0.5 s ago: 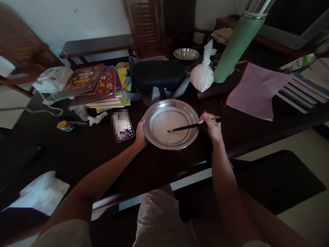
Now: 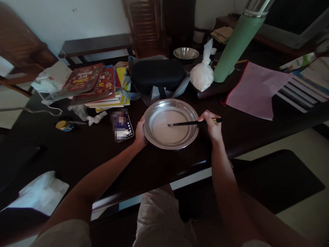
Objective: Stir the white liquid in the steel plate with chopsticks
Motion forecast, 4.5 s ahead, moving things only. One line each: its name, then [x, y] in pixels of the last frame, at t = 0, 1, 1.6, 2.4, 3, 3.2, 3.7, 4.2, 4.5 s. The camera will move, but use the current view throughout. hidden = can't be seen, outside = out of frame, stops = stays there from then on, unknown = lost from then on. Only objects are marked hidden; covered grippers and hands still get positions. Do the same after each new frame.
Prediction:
black chopsticks with gold bands: [195, 123] [192, 125] [192, 125] [193, 126] [197, 124] [196, 121] [189, 122] [193, 121] [193, 120]

